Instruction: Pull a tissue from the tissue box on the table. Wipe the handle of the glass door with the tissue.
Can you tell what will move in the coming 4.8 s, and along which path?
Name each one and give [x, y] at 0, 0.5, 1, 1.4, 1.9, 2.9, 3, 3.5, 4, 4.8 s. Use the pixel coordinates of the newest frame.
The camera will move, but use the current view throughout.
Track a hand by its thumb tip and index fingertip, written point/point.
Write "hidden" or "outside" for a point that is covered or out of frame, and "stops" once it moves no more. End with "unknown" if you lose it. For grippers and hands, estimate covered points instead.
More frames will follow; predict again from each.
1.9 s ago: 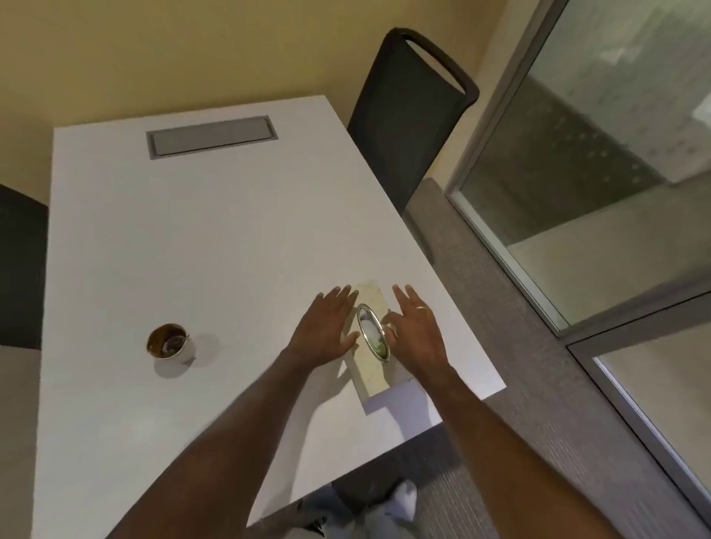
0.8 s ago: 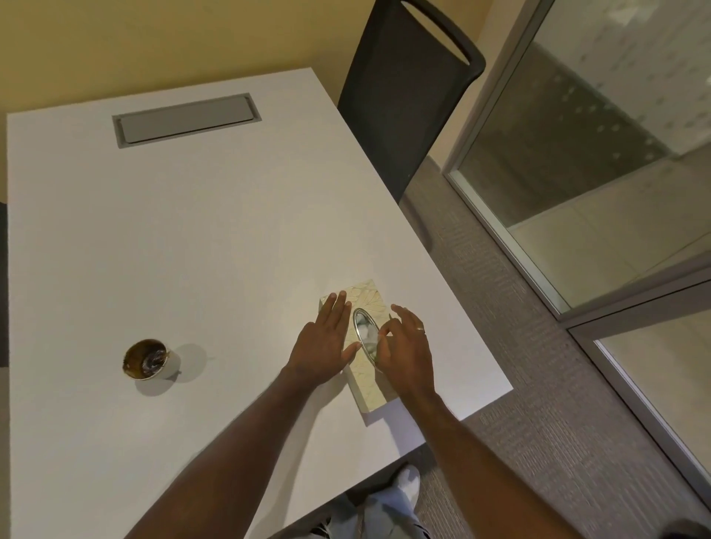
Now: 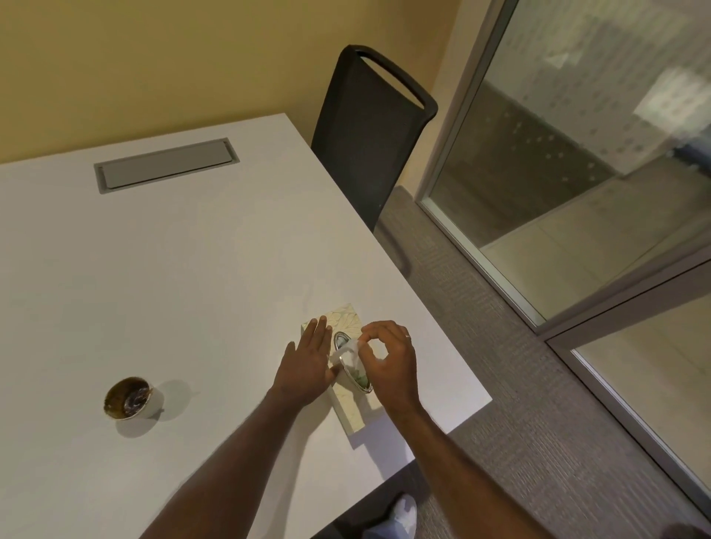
white paper tissue: [349, 351] [361, 340] [428, 302] [587, 309] outside outside outside outside outside outside
left hand: [340, 362]/[326, 326] [338, 363]/[327, 325] [366, 311]/[370, 297] [565, 248]/[573, 255] outside outside outside outside outside outside
right hand: [361, 342]/[362, 340] [380, 323]/[378, 324] [458, 278]/[452, 282] [645, 285]/[641, 287] outside outside outside outside outside outside

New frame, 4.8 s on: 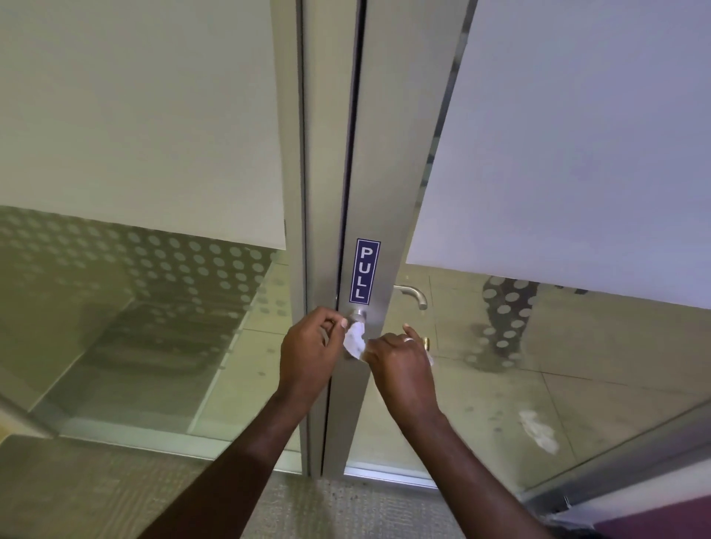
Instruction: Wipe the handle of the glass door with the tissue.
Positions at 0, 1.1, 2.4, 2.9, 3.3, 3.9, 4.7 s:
white paper tissue: [355, 340] [349, 318] [350, 335] [362, 343] [404, 351] [419, 343] [414, 355]
left hand: [340, 322]/[340, 324] [318, 334]/[316, 343] [325, 327]/[323, 333] [331, 331]/[329, 337] [343, 323]/[342, 328] [343, 328]/[343, 333] [333, 330]/[334, 335]
right hand: [390, 361]/[379, 353] [360, 335]/[355, 339] [369, 352]/[368, 353] [379, 367]/[367, 364] [410, 356]/[404, 357] [421, 341]/[418, 353] [422, 356]/[416, 353]

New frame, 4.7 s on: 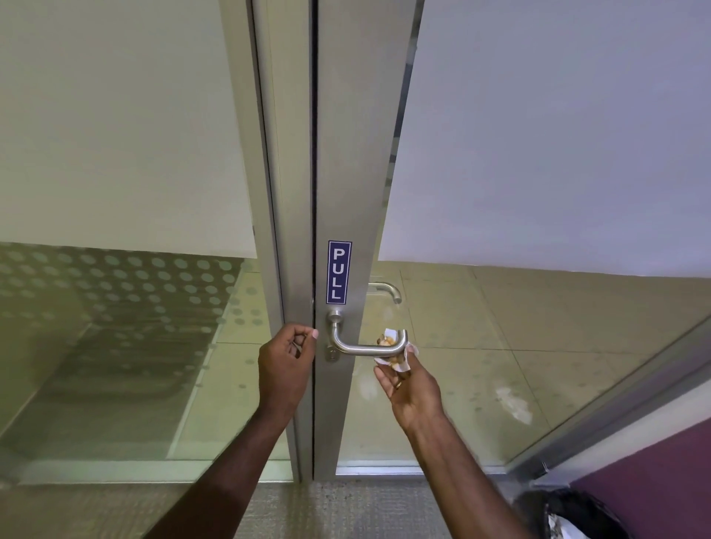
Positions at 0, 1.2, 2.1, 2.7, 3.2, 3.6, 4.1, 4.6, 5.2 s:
white paper tissue: [394, 349] [378, 350] [375, 354] [360, 357] [326, 333] stops
left hand: [313, 333]/[314, 338] [370, 328]/[383, 329] [364, 342]/[365, 336] [327, 330]/[330, 317] [294, 327]/[302, 323] [305, 333]/[310, 327] [314, 394]/[312, 357] [312, 357]/[298, 312] [311, 347]/[306, 305]
right hand: [401, 349]/[396, 346] [389, 340]/[387, 344] [393, 337]/[395, 335] [385, 351]/[378, 361] [328, 324]/[339, 329] [327, 325]/[336, 334] [331, 332]/[330, 339] [330, 339]/[333, 348] [332, 339]/[334, 345]

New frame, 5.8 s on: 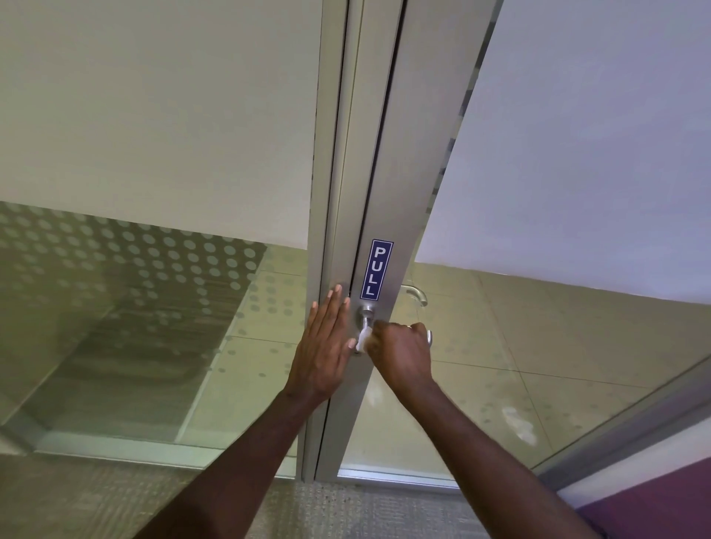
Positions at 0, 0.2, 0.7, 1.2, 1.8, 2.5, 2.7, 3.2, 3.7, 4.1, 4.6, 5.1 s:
white paper tissue: [364, 337] [358, 326] [367, 339] [364, 317] [393, 348] [427, 332] [429, 332] [428, 338] [400, 344] [354, 321] [362, 325] [363, 322]
left hand: [349, 333]/[344, 295] [349, 330]/[345, 295] [350, 335]/[350, 295] [349, 334]/[350, 297] [364, 341]/[365, 302] [373, 334]/[377, 308] [376, 334]/[379, 309] [368, 331]/[374, 306] [352, 331]/[356, 308] [330, 326]/[335, 305] [325, 322]/[330, 306] [329, 329]/[334, 312]
right hand: [373, 345]/[377, 348] [363, 333]/[368, 343] [379, 351]/[382, 352] [362, 318]/[369, 330] [398, 350]/[408, 345] [435, 350]/[426, 333] [429, 343]/[419, 332] [430, 343]/[422, 347] [398, 354]/[387, 348] [356, 331]/[346, 319] [383, 334]/[378, 332] [369, 331]/[363, 329]

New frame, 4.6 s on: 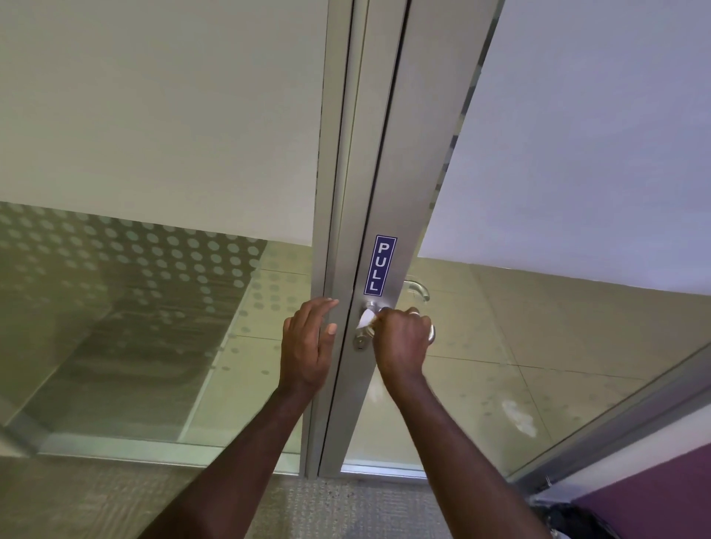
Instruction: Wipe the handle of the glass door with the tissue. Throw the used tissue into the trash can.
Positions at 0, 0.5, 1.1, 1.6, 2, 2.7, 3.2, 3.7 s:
white paper tissue: [367, 320] [368, 317] [393, 333] [424, 333] [437, 329] [446, 371] [621, 456] outside
left hand: [331, 317]/[335, 302] [335, 324]/[339, 307] [350, 327]/[356, 312] [369, 324]/[376, 311] [390, 323]/[396, 311] [428, 347]/[432, 348] [613, 437]/[611, 439] outside
right hand: [388, 329]/[382, 327] [373, 326]/[368, 324] [405, 348]/[400, 348] [442, 340]/[433, 344] [446, 351]/[433, 345] [448, 385]/[451, 364] [640, 457]/[617, 455] outside

